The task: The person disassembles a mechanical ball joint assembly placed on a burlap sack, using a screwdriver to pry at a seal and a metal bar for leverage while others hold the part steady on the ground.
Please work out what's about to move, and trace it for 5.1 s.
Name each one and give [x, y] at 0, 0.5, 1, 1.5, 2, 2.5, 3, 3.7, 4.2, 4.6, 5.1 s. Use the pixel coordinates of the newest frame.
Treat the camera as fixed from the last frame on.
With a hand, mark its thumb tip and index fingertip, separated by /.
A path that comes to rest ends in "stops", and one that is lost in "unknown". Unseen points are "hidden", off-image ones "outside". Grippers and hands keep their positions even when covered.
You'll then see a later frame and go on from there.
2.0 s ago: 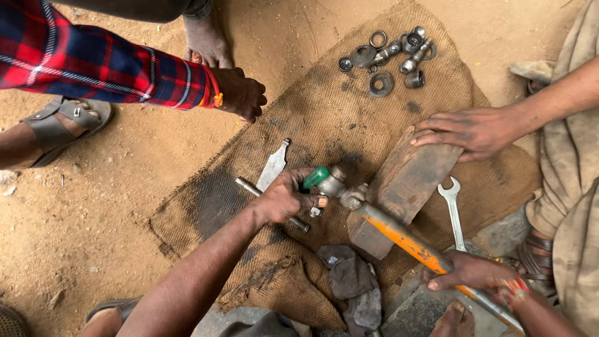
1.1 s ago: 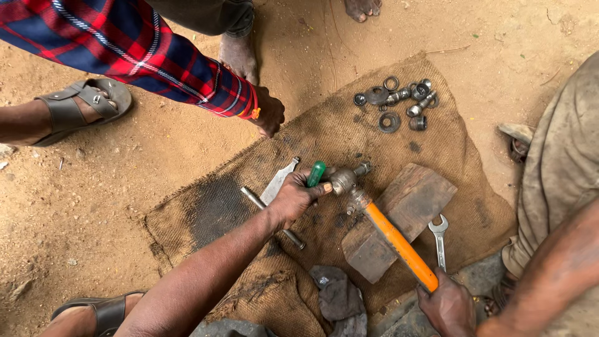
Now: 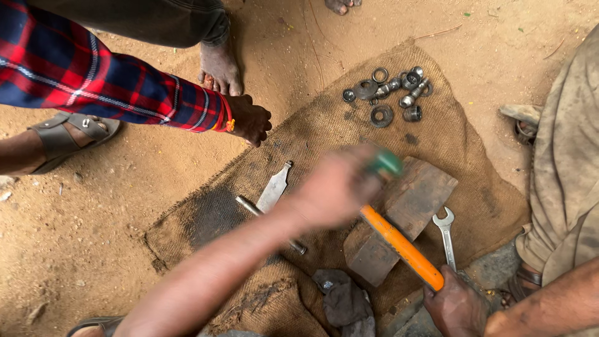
green-handled screwdriver: [376, 167] [401, 211] [398, 217] [394, 203] [392, 196] [396, 202] [389, 193] [400, 181] [394, 185] [398, 189] [391, 187]
orange tie rod with ball joint: [397, 242] [398, 252] [394, 251] [378, 243] [376, 243] [351, 260] stops
silver open-ended wrench: [448, 245] [448, 245] [448, 245] [448, 245] [448, 245] [448, 245] [460, 227] outside [545, 235] [503, 225] [454, 213]
left hand: [376, 182]/[392, 172] [419, 230]/[406, 213] [418, 230]/[418, 223] [413, 205]/[416, 204] [416, 211]/[416, 198] [415, 222]/[420, 204] [417, 208]/[418, 193] [414, 186]/[418, 179] [417, 188]/[412, 183] [418, 189]/[413, 185] [390, 189]/[406, 177]
right hand: [425, 287]/[442, 272] [430, 286]/[444, 267] [433, 287]/[444, 265] [437, 284]/[448, 268] [436, 283]/[444, 270] [474, 240]/[463, 248] [454, 237]/[462, 239] [534, 209]/[527, 196] [526, 203]/[525, 198] [535, 198]/[535, 203] [509, 210]/[508, 226]

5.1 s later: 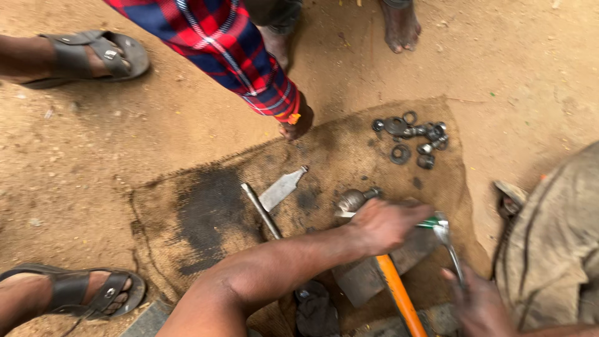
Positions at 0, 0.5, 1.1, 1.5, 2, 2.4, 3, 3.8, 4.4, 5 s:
green-handled screwdriver: [404, 220] [420, 224] [417, 220] [384, 207] [372, 169] [414, 260] [410, 251] [414, 226] [384, 230] [357, 156]
silver open-ended wrench: [454, 257] [519, 265] [537, 265] [441, 256] [454, 262] [412, 227] [418, 225] [457, 257] [518, 238] [459, 278]
left hand: [402, 221]/[420, 215] [438, 230]/[444, 230] [439, 226]/[439, 220] [408, 212]/[414, 208] [397, 178]/[386, 171] [447, 284]/[438, 273] [430, 273]/[434, 260] [448, 234]/[427, 236] [421, 233]/[407, 230] [362, 126]/[368, 151]
right hand: [486, 268]/[481, 280] [488, 270]/[480, 282] [506, 276]/[500, 286] [478, 280]/[477, 288] [439, 275]/[444, 278] [405, 273]/[408, 273] [410, 272]/[413, 275] [449, 275]/[443, 283] [514, 264]/[500, 270] [448, 288]/[458, 291]

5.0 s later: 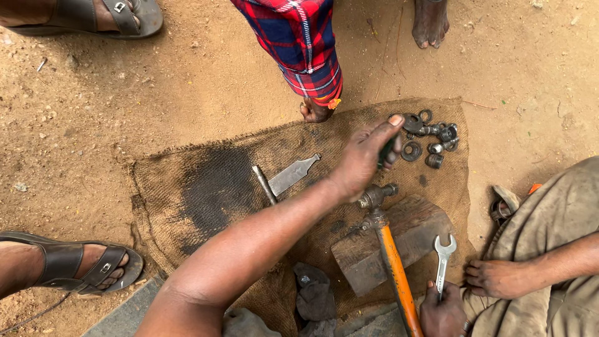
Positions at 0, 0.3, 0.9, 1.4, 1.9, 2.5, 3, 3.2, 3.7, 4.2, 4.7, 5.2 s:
green-handled screwdriver: [385, 153] [361, 140] [338, 191] [348, 180] [378, 162] [391, 143] [370, 129] [360, 133] [360, 183] [370, 137] [365, 183] [354, 155]
orange tie rod with ball joint: [396, 269] [398, 263] [382, 242] [393, 260] [404, 282] [410, 273] [402, 238] [401, 235] [400, 238] [405, 232] [401, 236] [407, 236]
silver open-ended wrench: [441, 273] [434, 266] [425, 258] stops
left hand: [397, 122]/[395, 148] [384, 136]/[371, 153] [366, 188]/[364, 188] [370, 189]/[364, 184] [418, 180]/[392, 170] [386, 90]/[398, 113] [353, 87]/[370, 122] [334, 100]/[359, 129] [348, 126]/[362, 156] [356, 108]/[374, 135] [346, 158]/[369, 180] [325, 133]/[356, 154]
right hand: [432, 282]/[439, 285] [386, 292]/[401, 282] [388, 312]/[396, 307] [388, 283]/[399, 285] [391, 283]/[401, 280] [388, 296]/[396, 286] [394, 284]/[399, 282] [392, 283]/[400, 282] [390, 284]/[401, 277] [393, 282]/[405, 272] [388, 282]/[405, 271] [392, 287]/[403, 276]

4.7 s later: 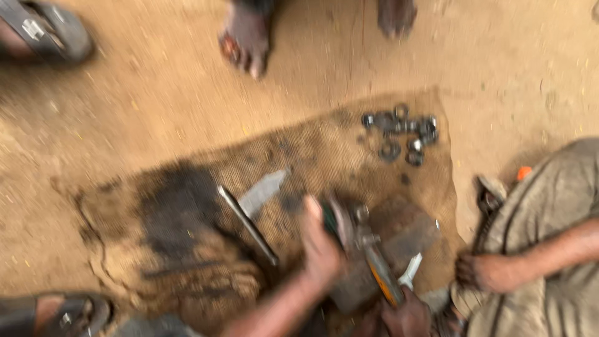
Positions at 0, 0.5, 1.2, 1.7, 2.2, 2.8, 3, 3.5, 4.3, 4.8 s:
green-handled screwdriver: [332, 225] [315, 197] [325, 209] [398, 319] [411, 283] [452, 253] [398, 301] [429, 290] [352, 178] [389, 190]
orange tie rod with ball joint: [380, 271] [384, 278] [385, 284] [376, 290] [361, 265] [392, 301] [383, 287] [378, 286] [365, 277] [371, 279]
left hand: [307, 201]/[337, 218] [281, 178]/[318, 193] [298, 209]/[331, 213] outside/[415, 326] [454, 314]/[440, 276] [370, 228]/[313, 210] [363, 242]/[335, 195] [365, 237]/[341, 205] [363, 247]/[337, 209] [363, 256]/[337, 209]
right hand: [384, 300]/[401, 286] [388, 307]/[398, 294] [389, 310]/[401, 305] [392, 320]/[403, 311] [402, 300]/[408, 283] [431, 249]/[432, 250] [383, 320]/[391, 291] [407, 275]/[412, 282] [348, 153]/[347, 179] [401, 163]/[386, 190]

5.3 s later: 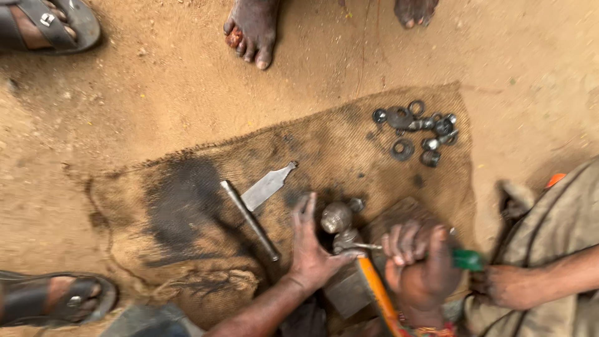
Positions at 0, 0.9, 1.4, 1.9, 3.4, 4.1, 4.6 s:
green-handled screwdriver: [426, 255] [400, 266] [411, 266] [398, 243] [385, 209] [384, 192] [421, 251]
orange tie rod with ball joint: [375, 286] [359, 268] [362, 269] [358, 280] [363, 284] stops
left hand: [361, 260]/[309, 196] [358, 259]/[326, 200] [352, 264]/[322, 202] [350, 260]/[318, 201] [356, 264]/[325, 201] stops
right hand: [445, 229]/[423, 254] [416, 245]/[396, 266] [427, 247]/[404, 261] [405, 225]/[388, 244] [369, 192]/[368, 219] [371, 172]/[371, 201] [417, 224]/[408, 253]

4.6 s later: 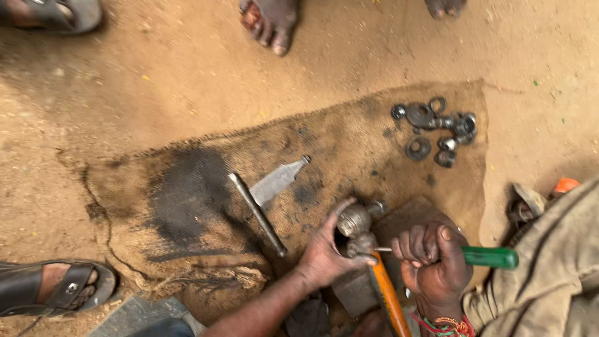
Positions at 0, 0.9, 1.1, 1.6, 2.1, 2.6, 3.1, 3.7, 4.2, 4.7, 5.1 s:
green-handled screwdriver: [451, 255] [412, 250] [409, 262] [397, 265] [410, 285] [375, 266] [416, 305] [447, 240] [415, 256] [399, 250] [394, 224]
orange tie rod with ball joint: [385, 286] [374, 288] [376, 282] [375, 292] [366, 287] [377, 312] [388, 320] [391, 306] [403, 291] [400, 294] [397, 294]
left hand: [378, 266]/[352, 197] [361, 262]/[340, 199] [363, 262]/[336, 198] [352, 249]/[328, 218] [365, 240]/[331, 222] [357, 248]/[344, 235] [373, 262]/[379, 252] [393, 238]/[380, 234] [405, 219]/[398, 227] [398, 216]/[398, 234] [393, 235]/[381, 237]
right hand: [449, 227]/[437, 256] [410, 227]/[391, 249] [397, 242]/[402, 237] [407, 279]/[405, 267] [407, 294]/[416, 282] [359, 274]/[360, 249] [408, 319]/[411, 314] [460, 257]/[470, 242] [421, 274]/[426, 252] [406, 275]/[403, 244] [398, 236]/[397, 217]

